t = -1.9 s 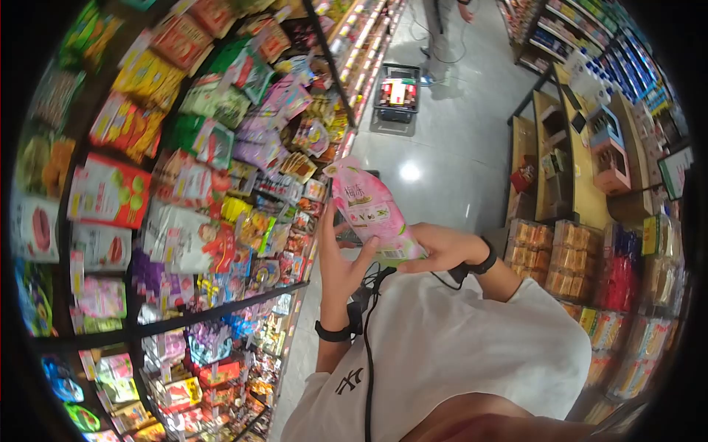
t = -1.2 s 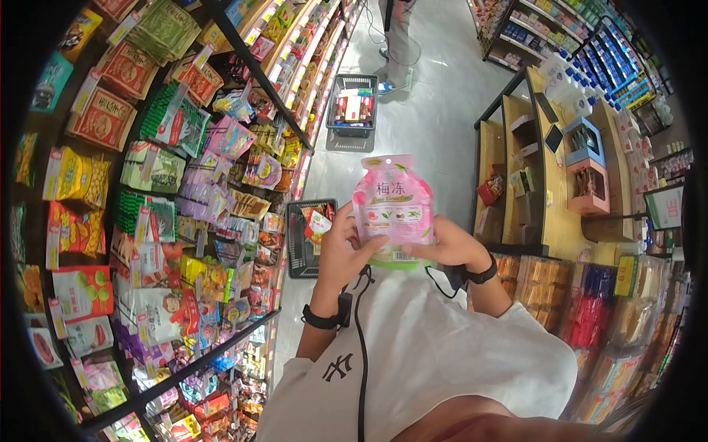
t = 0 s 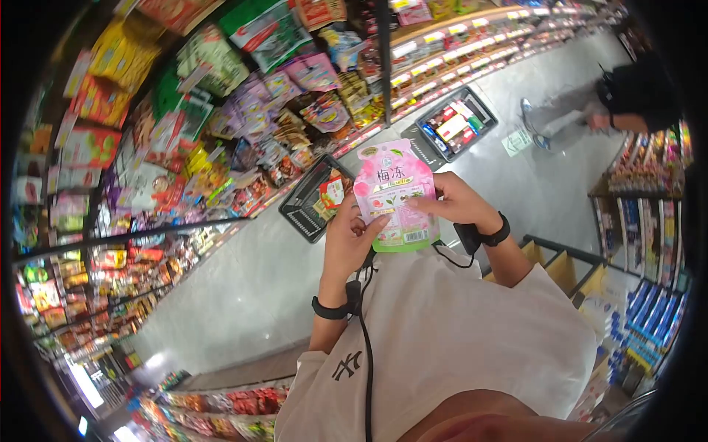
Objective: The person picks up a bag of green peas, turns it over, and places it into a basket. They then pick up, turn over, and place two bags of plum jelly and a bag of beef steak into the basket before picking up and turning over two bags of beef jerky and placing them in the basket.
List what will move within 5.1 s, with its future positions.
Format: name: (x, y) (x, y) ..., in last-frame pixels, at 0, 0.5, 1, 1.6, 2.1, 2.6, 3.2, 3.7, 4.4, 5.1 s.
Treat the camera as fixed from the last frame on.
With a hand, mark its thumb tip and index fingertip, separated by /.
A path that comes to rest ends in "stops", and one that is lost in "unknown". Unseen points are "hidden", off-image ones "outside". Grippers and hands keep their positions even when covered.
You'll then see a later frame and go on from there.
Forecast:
pink plum jelly pouch: (396, 196) (302, 239) (316, 182) (306, 195) (306, 195) hidden hidden hidden hidden hidden
pink plum jelly pouch: (71, 206) (71, 206) (71, 206) (71, 206) (71, 206) (71, 206) (71, 206) (71, 206) (71, 225) (102, 275)
left hand: (386, 220)/(370, 196) (295, 272)/(295, 265) (313, 298)/(320, 296) (323, 306)/(333, 304) (284, 334)/(291, 328) (224, 354)/(224, 347) (160, 311)/(161, 306) (137, 294)/(138, 289) (142, 297)/(145, 291) (144, 300)/(147, 291)
right hand: (413, 206)/(406, 193) (303, 223)/(309, 217) (316, 181)/(320, 180) (346, 193)/(349, 196) (336, 202)/(339, 199) (219, 248)/(220, 249) (109, 234)/(109, 233) (86, 206)/(84, 196) (75, 231)/(77, 226) (111, 278)/(112, 274)

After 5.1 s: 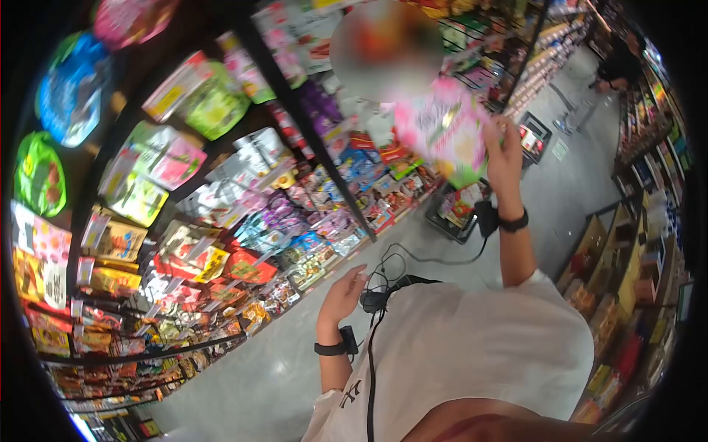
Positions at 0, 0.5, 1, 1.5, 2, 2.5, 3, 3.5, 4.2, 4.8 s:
pink plum jelly pouch: (445, 129) (541, 269) (562, 202) (529, 114) (544, 99) (556, 102) (559, 102) (541, 104) (480, 185) (468, 188)
left hand: (365, 278)/(364, 266) (546, 261)/(551, 252) (558, 203)/(552, 192) (528, 127)/(520, 116) (545, 110)/(538, 107) (560, 110)/(555, 108) (564, 109)/(559, 108) (544, 111)/(540, 110) (479, 198)/(476, 195) (472, 197)/(470, 198)
right hand: (486, 128)/(487, 124) (544, 254)/(537, 249) (564, 219)/(559, 214) (540, 134)/(535, 138) (557, 113)/(552, 117) (569, 115)/(566, 118) (573, 113)/(569, 114) (554, 111)/(550, 115) (489, 185)/(490, 191) (490, 197)/(492, 198)

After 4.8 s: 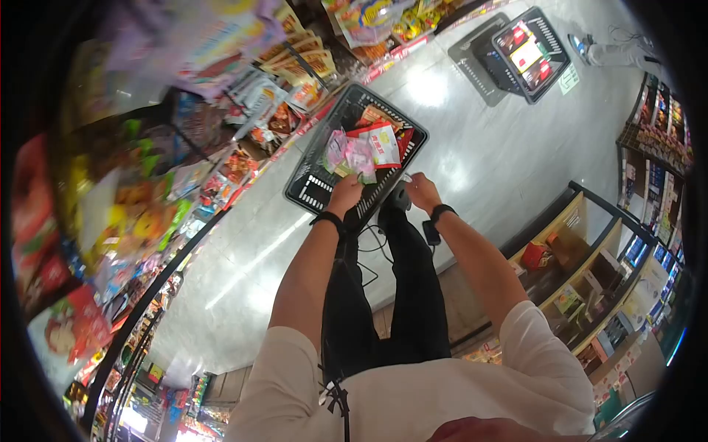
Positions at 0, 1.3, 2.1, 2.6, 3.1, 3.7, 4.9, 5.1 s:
left hand: (362, 184)/(361, 180) outside (163, 433)/(160, 426) (126, 411)/(124, 404) (128, 407)/(126, 402) (134, 408)/(132, 404) (143, 425)/(133, 417) outside/(131, 435)
right hand: (406, 181)/(413, 177) outside outside unknown

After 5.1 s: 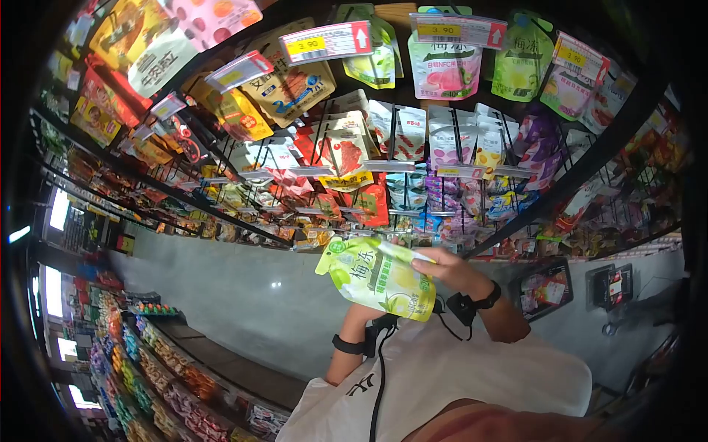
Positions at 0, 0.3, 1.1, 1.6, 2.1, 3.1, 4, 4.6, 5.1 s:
green plum jelly pouch: (378, 276) (388, 295) (369, 295) (527, 380) (555, 407) (578, 334) (618, 327) (624, 325) (635, 305)
left hand: (410, 293)/(399, 250) (381, 314)/(367, 269) (346, 340)/(348, 321) (500, 421)/(502, 412) (539, 435)/(538, 428) (578, 363)/(576, 355) (629, 351)/(626, 346) (637, 347)/(633, 344) (649, 325)/(645, 322)
right hand: (414, 262)/(406, 266) (383, 299)/(374, 296) (374, 345)/(376, 329) (515, 428)/(517, 418) outside/(547, 437) (588, 369)/(588, 363) (632, 357)/(629, 355) (640, 353)/(638, 350) (652, 331)/(650, 330)

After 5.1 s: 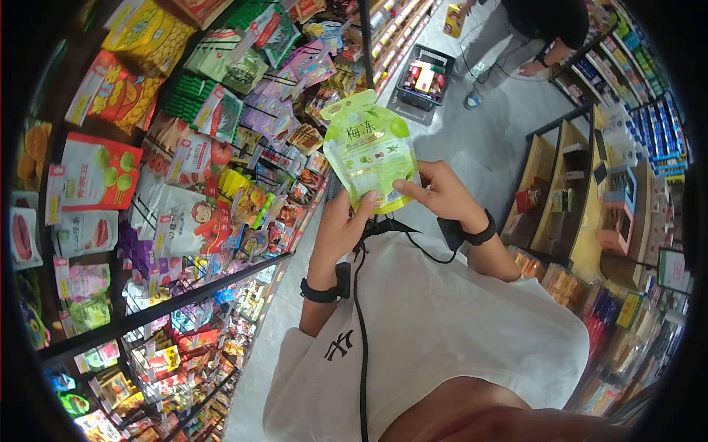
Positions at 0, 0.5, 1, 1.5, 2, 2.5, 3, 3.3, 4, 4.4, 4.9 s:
green plum jelly pouch: (371, 152) (323, 156) (317, 143) (351, 152) (380, 187) (362, 191) (362, 191) (362, 191) hidden hidden hidden
left hand: (373, 195)/(368, 191) (303, 196)/(304, 192) (304, 168)/(305, 164) (348, 148)/(347, 148) (370, 182)/(369, 184) (360, 190)/(357, 191) (311, 202)/(314, 200) (333, 266)/(336, 262) (366, 362)/(365, 354) (361, 371)/(363, 363) (297, 376)/(305, 372)
right hand: (397, 185)/(397, 180) (324, 182)/(325, 175) (320, 153)/(318, 145) (364, 134)/(363, 132) (376, 176)/(378, 180) (387, 176)/(388, 180) (424, 142)/(421, 146) (409, 153)/(404, 156) (339, 288)/(344, 286) (330, 318)/(335, 315) (288, 307)/(292, 306)

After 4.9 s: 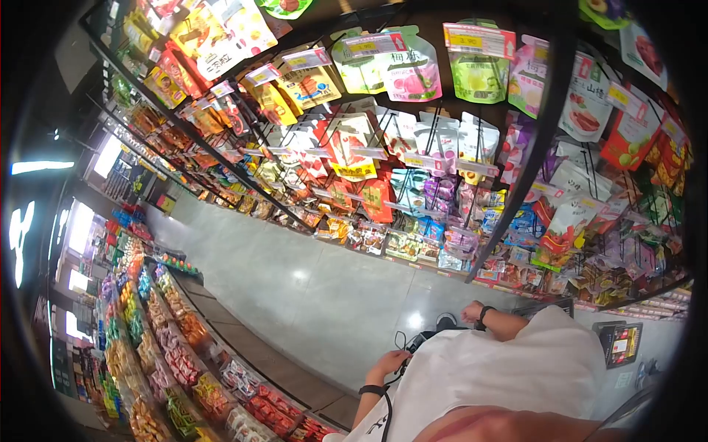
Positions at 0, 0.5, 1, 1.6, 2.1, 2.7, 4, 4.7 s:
tan beef steak snack bag: (309, 80) (309, 80) (309, 80) (309, 80) (309, 80) (303, 83) (278, 117) (308, 284)
left hand: (408, 353)/(409, 356) (372, 322)/(371, 329) (318, 294)/(318, 306) (321, 243)/(318, 254) (310, 232)/(306, 241) (284, 229)/(284, 240) (282, 241)/(282, 251) (322, 278)/(333, 276)
right hand: (458, 311)/(460, 316) (426, 294)/(429, 298) (338, 239)/(338, 241) (287, 155)/(286, 155) (298, 112)/(320, 87) (297, 104)/(309, 95) (274, 133)/(285, 123) (333, 290)/(336, 291)

